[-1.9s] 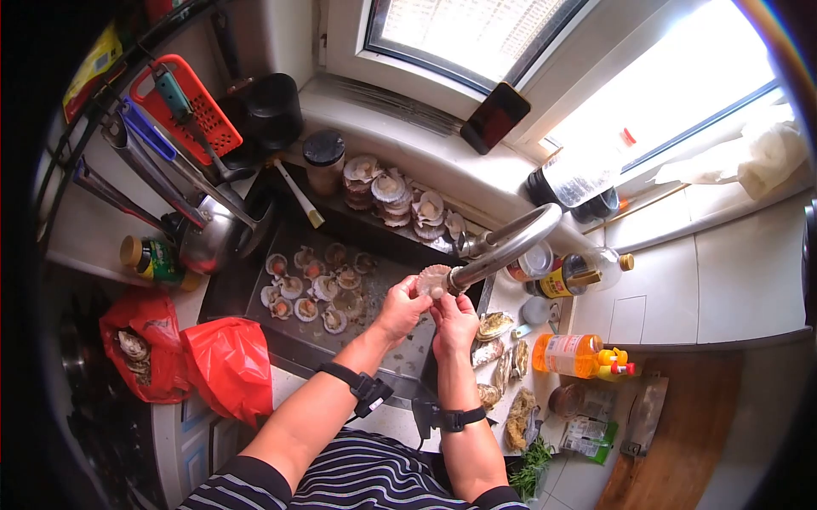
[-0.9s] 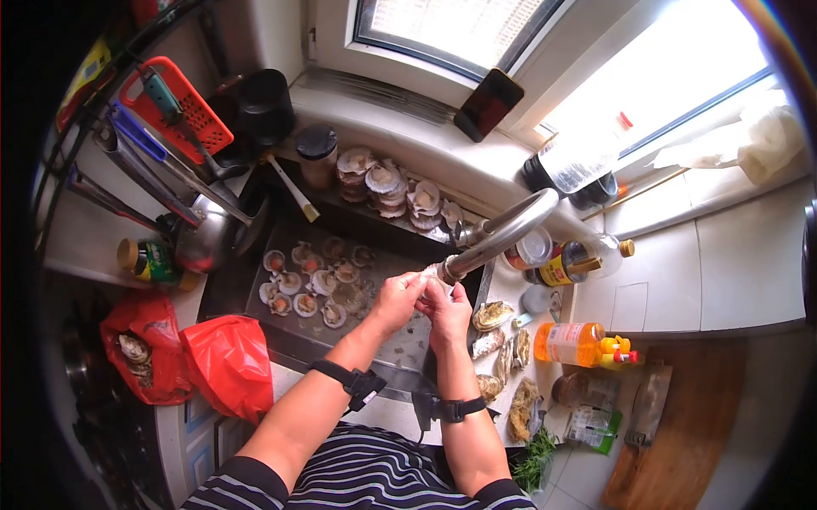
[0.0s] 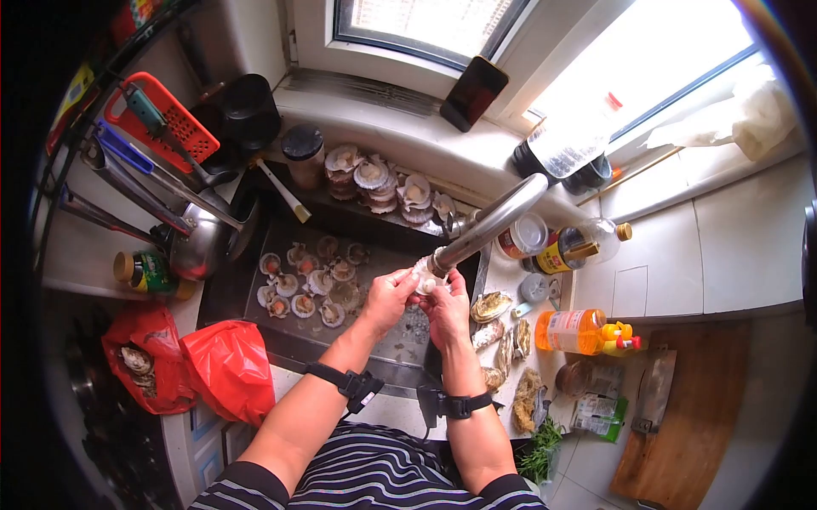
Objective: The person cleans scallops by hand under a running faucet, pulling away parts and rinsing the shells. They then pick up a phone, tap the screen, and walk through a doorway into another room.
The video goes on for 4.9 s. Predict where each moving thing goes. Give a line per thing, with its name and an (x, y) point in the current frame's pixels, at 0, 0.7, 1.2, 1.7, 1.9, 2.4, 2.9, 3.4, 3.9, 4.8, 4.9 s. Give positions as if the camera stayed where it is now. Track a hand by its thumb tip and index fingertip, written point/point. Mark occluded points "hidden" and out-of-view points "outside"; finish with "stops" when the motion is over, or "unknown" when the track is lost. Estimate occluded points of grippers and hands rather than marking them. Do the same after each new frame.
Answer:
scallop on the half shell: (426, 275) (417, 279) (417, 274) (418, 283) (421, 281) (433, 280) (440, 279) (445, 280) (450, 288) (447, 286) (443, 283)
left hand: (419, 274)/(427, 274) (410, 281)/(417, 272) (410, 276)/(415, 266) (409, 273)/(416, 267) (411, 275)/(421, 265) (412, 277)/(427, 267) (439, 270)/(436, 264) (407, 276)/(405, 277) (423, 270)/(424, 258) (414, 267)/(416, 257) (421, 269)/(422, 254)
right hand: (430, 284)/(441, 266) (425, 277)/(426, 277) (431, 275)/(423, 272) (436, 283)/(436, 271) (439, 281)/(440, 269) (457, 280)/(458, 271) (461, 279)/(464, 270) (468, 283)/(471, 275) (472, 285)/(475, 279) (469, 282)/(472, 276) (468, 279)/(470, 273)

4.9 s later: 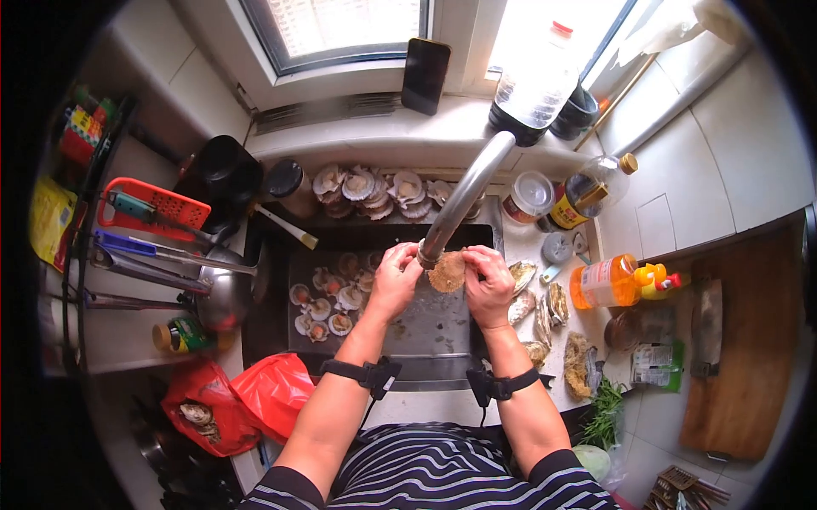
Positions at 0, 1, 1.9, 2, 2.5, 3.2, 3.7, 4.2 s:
scallop on the half shell: (447, 272) (420, 269) (422, 279) (421, 279) (419, 272) (407, 285) (434, 337) (482, 271)
left hand: (423, 262)/(422, 248) (414, 269)/(425, 265) (422, 275)/(429, 269) (418, 274)/(427, 268) (407, 265)/(421, 257) (395, 297)/(402, 281) (432, 344)/(435, 326) (399, 343)/(395, 327)
right hand: (469, 261)/(468, 255) (438, 258)/(440, 245) (435, 259)/(434, 258) (434, 256)/(430, 259) (437, 217)/(437, 208) (451, 271)/(460, 248) (450, 334)/(450, 324) (495, 276)/(491, 277)

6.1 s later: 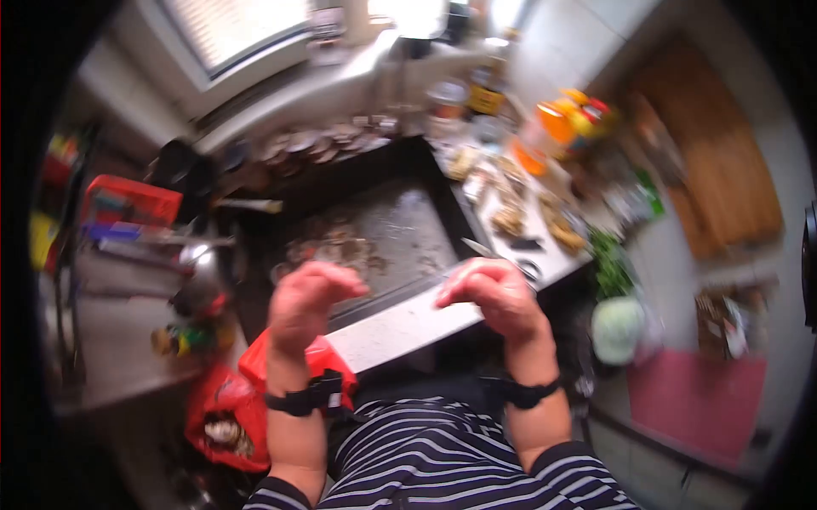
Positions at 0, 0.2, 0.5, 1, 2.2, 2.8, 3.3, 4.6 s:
dark-framed frosted glass door: hidden (656, 491) (656, 491) (656, 491) (656, 491) (656, 491) (694, 497) outside
left hand: (334, 285)/(353, 270) (368, 287)/(369, 269) (370, 347)/(374, 329) (525, 460)/(521, 449) (664, 491)/(671, 472) outside/(637, 498) outside (647, 491)/(648, 486)
right hand: (467, 281)/(444, 279) (415, 340)/(421, 309) (474, 428)/(477, 418) outside unknown

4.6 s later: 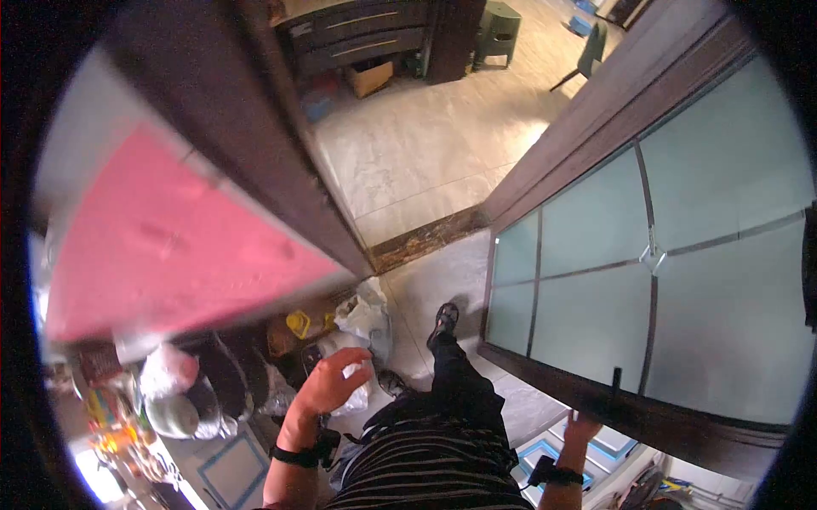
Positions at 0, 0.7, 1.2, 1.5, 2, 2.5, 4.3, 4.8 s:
dark-framed frosted glass door: (648, 265) (647, 289) (613, 207) (613, 207) hidden hidden hidden hidden
left hand: (368, 372)/(366, 355) (455, 116)/(448, 118) (440, 24)/(437, 27) (467, 15)/(462, 18) outside outside outside outside
right hand: (600, 412)/(598, 400) (572, 315)/(566, 317) (541, 183)/(536, 188) (516, 153)/(512, 155) (572, 82)/(570, 85) (572, 55)/(570, 58) (626, 37)/(624, 38) (619, 34)/(618, 35)

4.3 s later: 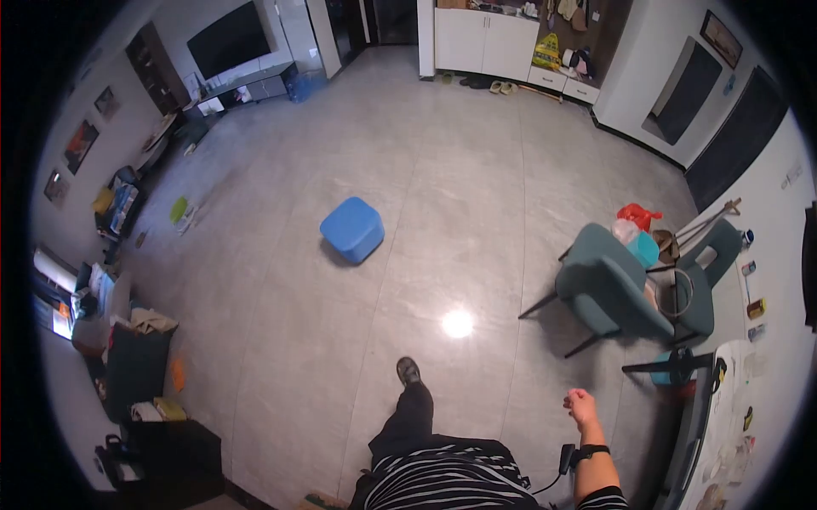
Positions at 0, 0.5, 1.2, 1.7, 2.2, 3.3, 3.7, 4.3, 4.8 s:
left hand: (292, 496)/(300, 499) (296, 210)/(297, 215) (323, 177)/(325, 185) (325, 94)/(324, 99) (278, 87)/(276, 92) outside outside/(321, 0) outside outside
right hand: (566, 387)/(562, 392) (522, 347)/(521, 353) (496, 134)/(497, 141) (476, 104)/(477, 109) (461, 34)/(463, 36) (410, 35)/(410, 37) (401, 41)/(401, 44) (381, 28)/(382, 31) (386, 32)/(388, 34)

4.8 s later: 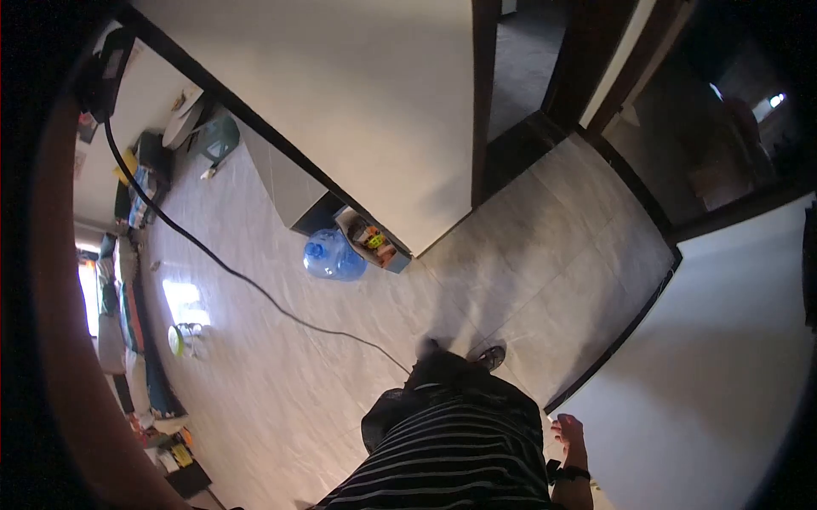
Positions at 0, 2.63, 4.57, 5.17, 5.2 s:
right hand: (558, 415)/(558, 415) (559, 384)/(557, 386) (554, 383)/(557, 375) stops

